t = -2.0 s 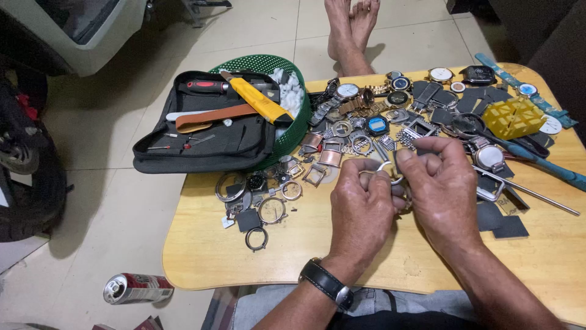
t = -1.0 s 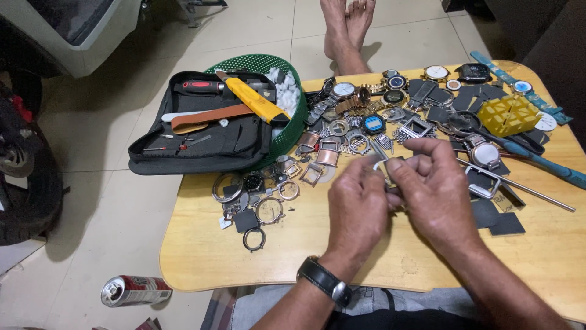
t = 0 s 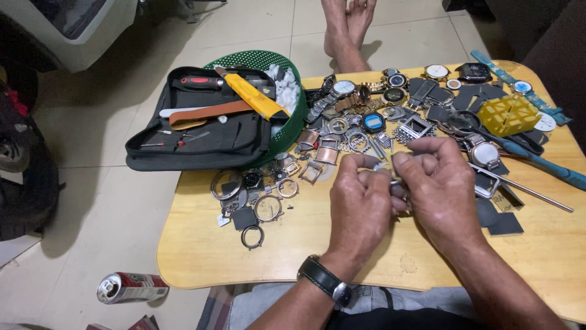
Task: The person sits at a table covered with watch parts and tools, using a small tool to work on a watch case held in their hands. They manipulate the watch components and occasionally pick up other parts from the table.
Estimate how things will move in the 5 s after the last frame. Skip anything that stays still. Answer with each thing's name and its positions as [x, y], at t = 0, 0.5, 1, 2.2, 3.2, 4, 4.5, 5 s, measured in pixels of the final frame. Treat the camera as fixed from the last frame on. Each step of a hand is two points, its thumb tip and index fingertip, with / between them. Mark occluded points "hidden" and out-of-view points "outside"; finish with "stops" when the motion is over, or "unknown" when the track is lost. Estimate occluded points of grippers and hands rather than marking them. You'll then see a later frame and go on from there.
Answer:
left hand: [385, 175]/[381, 163] [380, 169]/[382, 156] [395, 179]/[390, 154] [388, 176]/[389, 160] [383, 174]/[389, 158] [391, 184]/[393, 169] [388, 182]/[385, 155] [379, 171]/[380, 162]

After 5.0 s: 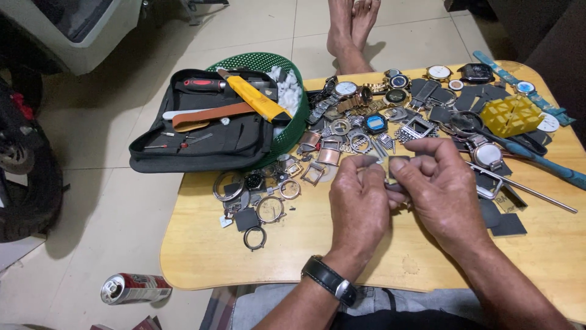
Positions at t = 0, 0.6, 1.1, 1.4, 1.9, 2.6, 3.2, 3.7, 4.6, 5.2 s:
silver round watch case: [385, 174] [391, 174] [390, 172] [390, 173] [387, 172] [398, 179] [399, 180] [391, 177] stops
left hand: [378, 170]/[378, 162] [386, 174]/[387, 160] [388, 179]/[383, 154] [384, 174]/[388, 162] [382, 172]/[385, 163] [390, 174]/[392, 167] [394, 176]/[395, 168] [386, 171]/[386, 165] [386, 170]/[386, 165] [383, 173]/[375, 151]
right hand: [398, 168]/[407, 148] [403, 164]/[412, 144] [407, 161]/[414, 144] [403, 165]/[410, 147] [400, 166]/[410, 148] [402, 162]/[409, 147] [407, 160]/[419, 148] [402, 168]/[408, 150] stops

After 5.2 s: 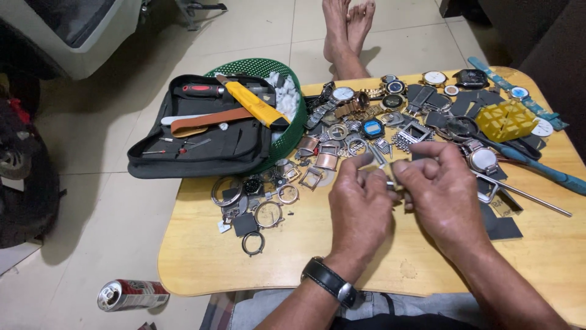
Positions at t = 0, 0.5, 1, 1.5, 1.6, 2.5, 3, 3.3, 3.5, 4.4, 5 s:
silver round watch case: [389, 181] [401, 181] [385, 169] [395, 177] [377, 171] [387, 180] [398, 179] [401, 180] [389, 176] [398, 176] [387, 177]
small dark sandpaper piece: [396, 171] [406, 161] [393, 173] [401, 163] [388, 171] [391, 174] [403, 163] [406, 161] [395, 169] [405, 163] [397, 169]
left hand: [380, 176]/[372, 154] [393, 185]/[395, 174] [378, 173]/[381, 157] [391, 186]/[392, 166] [381, 176]/[380, 159] [380, 171]/[386, 172] [392, 181]/[395, 171] [393, 179]/[397, 172] [384, 174]/[389, 168] [394, 185]/[395, 164] [385, 177]/[386, 163]
right hand: [402, 170]/[412, 148] [408, 160]/[421, 147] [398, 172]/[409, 151] [405, 158]/[416, 149] [398, 168]/[406, 151] [396, 173]/[410, 152] [406, 159]/[419, 148] [407, 160]/[418, 147] [399, 171]/[409, 151] [409, 160]/[417, 150] [400, 168]/[411, 153]

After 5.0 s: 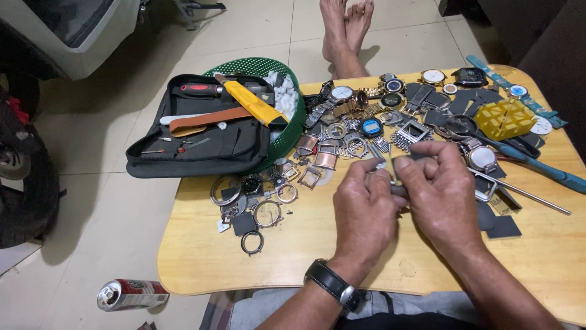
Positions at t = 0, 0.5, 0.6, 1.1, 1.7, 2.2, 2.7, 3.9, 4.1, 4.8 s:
silver round watch case: [387, 174] [399, 179] [390, 176] [402, 178] [388, 168] [396, 174] [391, 183] [394, 179] [397, 181] [411, 183]
left hand: [385, 175]/[386, 160] [396, 179]/[392, 175] [387, 176]/[384, 166] [394, 180]/[399, 173] [389, 171]/[393, 159] [386, 179]/[398, 167] [383, 171]/[369, 152] [390, 178]/[378, 157] [388, 178]/[383, 162] [403, 186]/[400, 169]
right hand: [400, 165]/[411, 150] [408, 156]/[419, 146] [402, 167]/[414, 148] [408, 158]/[421, 147] [403, 167]/[413, 146] [408, 158]/[414, 145] [408, 167]/[412, 149] [406, 165]/[414, 146] [404, 163]/[410, 148] [414, 156]/[418, 144]

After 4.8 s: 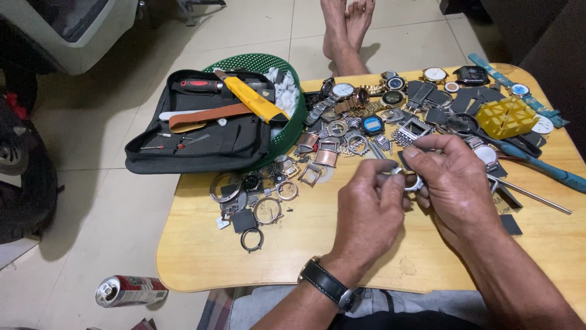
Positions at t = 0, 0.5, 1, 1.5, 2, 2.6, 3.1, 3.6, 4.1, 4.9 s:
silver round watch case: [409, 180] [386, 169] [396, 173] [389, 171] [392, 172] [388, 172] [399, 170] [388, 169] [406, 177] [387, 176]
small dark sandpaper piece: [406, 159] [399, 172] [405, 160] [401, 166] [401, 163] [398, 164] [407, 159] [398, 167] [409, 157] [398, 166]
left hand: [401, 183]/[398, 166] [381, 169]/[378, 163] [390, 177]/[384, 152] [385, 173]/[379, 150] [388, 180]/[379, 159] [386, 174]/[383, 164] [397, 180]/[396, 158] [385, 168]/[378, 149] [400, 178]/[399, 173] [380, 166]/[383, 163]
right hand: [413, 153]/[416, 141] [403, 168]/[410, 147] [410, 156]/[419, 141] [406, 164]/[412, 145] [405, 160]/[414, 141] [403, 160]/[410, 140] [413, 156]/[420, 141] [402, 167]/[407, 143] [412, 155]/[421, 139] [400, 170]/[402, 148]

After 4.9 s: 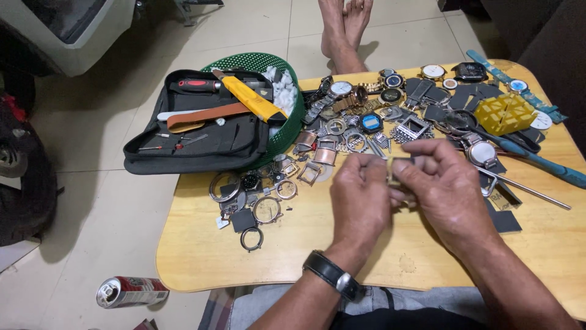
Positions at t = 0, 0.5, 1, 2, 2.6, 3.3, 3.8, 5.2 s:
silver round watch case: [389, 176] [383, 165] [389, 174] [390, 168] [387, 169] [396, 169] [399, 175] [391, 171]
left hand: [382, 165]/[385, 162] [378, 164]/[375, 156] [379, 172]/[391, 162] [384, 169]/[386, 157] [385, 170]/[384, 159] [397, 178]/[391, 160] [394, 180]/[392, 167] [388, 173]/[388, 156]
right hand: [402, 170]/[405, 148] [400, 166]/[401, 151] [411, 162]/[415, 146] [409, 167]/[413, 152] [402, 165]/[415, 153] [409, 149]/[419, 133] [405, 156]/[414, 142] [404, 165]/[415, 143]

